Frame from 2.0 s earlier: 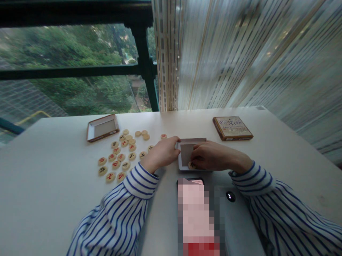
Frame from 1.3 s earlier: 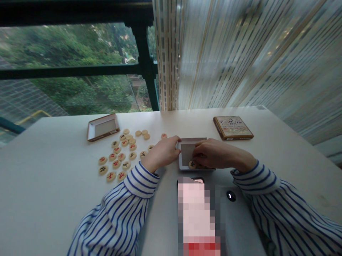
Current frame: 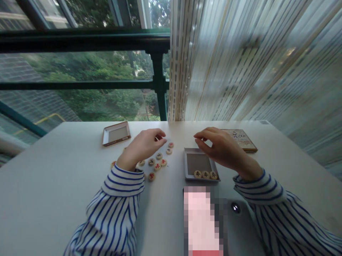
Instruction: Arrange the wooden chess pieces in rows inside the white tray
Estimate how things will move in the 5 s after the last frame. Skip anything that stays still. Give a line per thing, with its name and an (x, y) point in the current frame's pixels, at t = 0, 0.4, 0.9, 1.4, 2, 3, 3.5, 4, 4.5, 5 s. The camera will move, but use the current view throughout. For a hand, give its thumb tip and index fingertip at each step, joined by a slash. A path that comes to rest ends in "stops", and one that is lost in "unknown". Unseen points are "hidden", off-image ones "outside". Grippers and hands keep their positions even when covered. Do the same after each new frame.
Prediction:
round wooden chess piece with black character: (159, 156) (159, 156) (159, 156) (160, 154) (162, 151) (185, 145) (194, 150) (197, 151) (196, 153) (197, 154)
left hand: (167, 139)/(165, 139) (156, 149)/(158, 148) (159, 155)/(162, 151) (158, 157)/(163, 154) (162, 153)/(165, 152) (188, 150)/(188, 143) (197, 154)/(197, 149) (197, 154)/(199, 152) (196, 149)/(196, 150) (197, 151)/(198, 151)
right hand: (199, 140)/(195, 139) (189, 146)/(185, 145) (185, 153)/(181, 152) (186, 153)/(182, 152) (187, 152)/(183, 151) (199, 149)/(197, 150) (200, 151)/(197, 153) (199, 151)/(196, 155) (199, 152)/(196, 154) (200, 151)/(196, 152)

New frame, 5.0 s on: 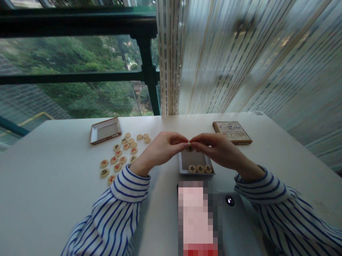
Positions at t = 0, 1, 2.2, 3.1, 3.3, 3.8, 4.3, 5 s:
left hand: (190, 145)/(191, 145) (190, 144)/(190, 143) (188, 141)/(185, 140) (188, 144)/(186, 142) (190, 145)/(187, 143) (187, 143)/(184, 140) (186, 144)/(184, 142) (181, 147)/(180, 144)
right hand: (193, 145)/(189, 146) (193, 148)/(188, 147) (192, 146)/(191, 145) (191, 147)/(187, 147) (190, 148)/(186, 147) (191, 151)/(184, 143) (189, 152)/(182, 146) (188, 158)/(183, 156)

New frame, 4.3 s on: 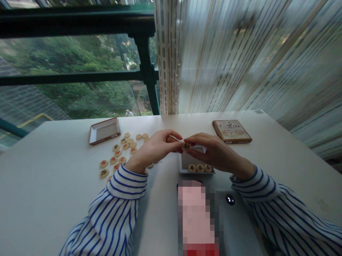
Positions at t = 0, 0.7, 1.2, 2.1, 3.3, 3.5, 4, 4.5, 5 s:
round wooden chess piece with black character: (186, 146) (187, 152) (184, 160) (182, 165) stops
left hand: (186, 143)/(183, 141) (180, 146)/(180, 144) (178, 153)/(178, 148) (178, 159)/(181, 151) stops
right hand: (189, 152)/(182, 145) (187, 158)/(183, 155) (186, 164)/(184, 164) (185, 167)/(188, 167) (187, 165)/(184, 169) stops

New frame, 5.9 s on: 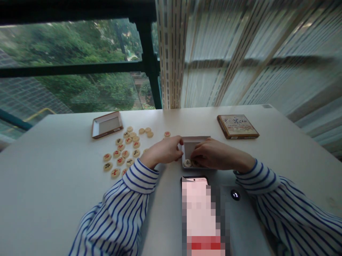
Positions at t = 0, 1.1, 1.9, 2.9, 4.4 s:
left hand: (182, 154)/(184, 147) (183, 148)/(184, 143) (177, 161)/(177, 154) (183, 167)/(182, 158) (123, 130)/(126, 126)
right hand: (198, 159)/(194, 164) (207, 142)/(200, 142) (219, 156)/(212, 148) (217, 158)/(210, 149) (207, 147)/(203, 142)

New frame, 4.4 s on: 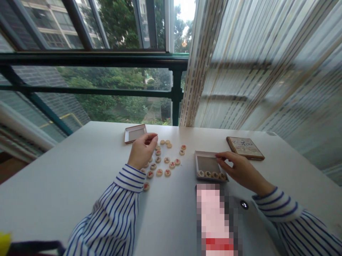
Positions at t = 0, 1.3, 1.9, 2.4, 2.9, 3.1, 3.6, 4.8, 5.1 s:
left hand: (158, 139)/(158, 137) (148, 139)/(149, 137) (149, 133)/(150, 132) (149, 135)/(150, 133) (149, 136)/(151, 134) (149, 136)/(150, 134) (148, 138)/(150, 136) (145, 141)/(147, 138) (143, 141)/(146, 139)
right hand: (219, 160)/(215, 157) (168, 146)/(171, 142) (169, 145)/(170, 143) (166, 145)/(165, 143) (168, 141)/(164, 141) (168, 143)/(166, 142) (169, 149)/(169, 147) (168, 149)/(170, 148) (163, 141)/(163, 140)

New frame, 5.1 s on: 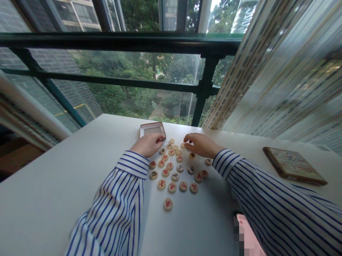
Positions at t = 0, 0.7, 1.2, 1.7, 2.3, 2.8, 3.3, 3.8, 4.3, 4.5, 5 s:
round wooden chess piece: (172, 141) (172, 141) (171, 133) (170, 132) (155, 143) (154, 149) (154, 152) (155, 152) (155, 153) (155, 153) hidden
round wooden chess piece: (175, 147) (175, 147) (175, 147) (175, 147) (175, 147) (175, 147) (175, 147) (176, 147) (177, 146) (179, 141) (172, 135)
left hand: (163, 143)/(165, 140) (160, 143)/(165, 140) (167, 139)/(168, 132) (170, 136)/(172, 130) (159, 147)/(158, 146) (154, 153)/(154, 153) (155, 155)/(154, 154) (156, 155)/(155, 155) (159, 150)/(158, 146) (160, 144)/(160, 143) (169, 140)/(169, 131)
right hand: (186, 145)/(184, 144) (174, 143)/(171, 141) (173, 132)/(171, 134) (173, 130)/(170, 133) (178, 134)/(176, 137) (181, 144)/(178, 142) (176, 147)/(174, 146) (177, 147)/(175, 147) (178, 147)/(175, 147) (176, 144)/(175, 144) (175, 134)/(173, 137)

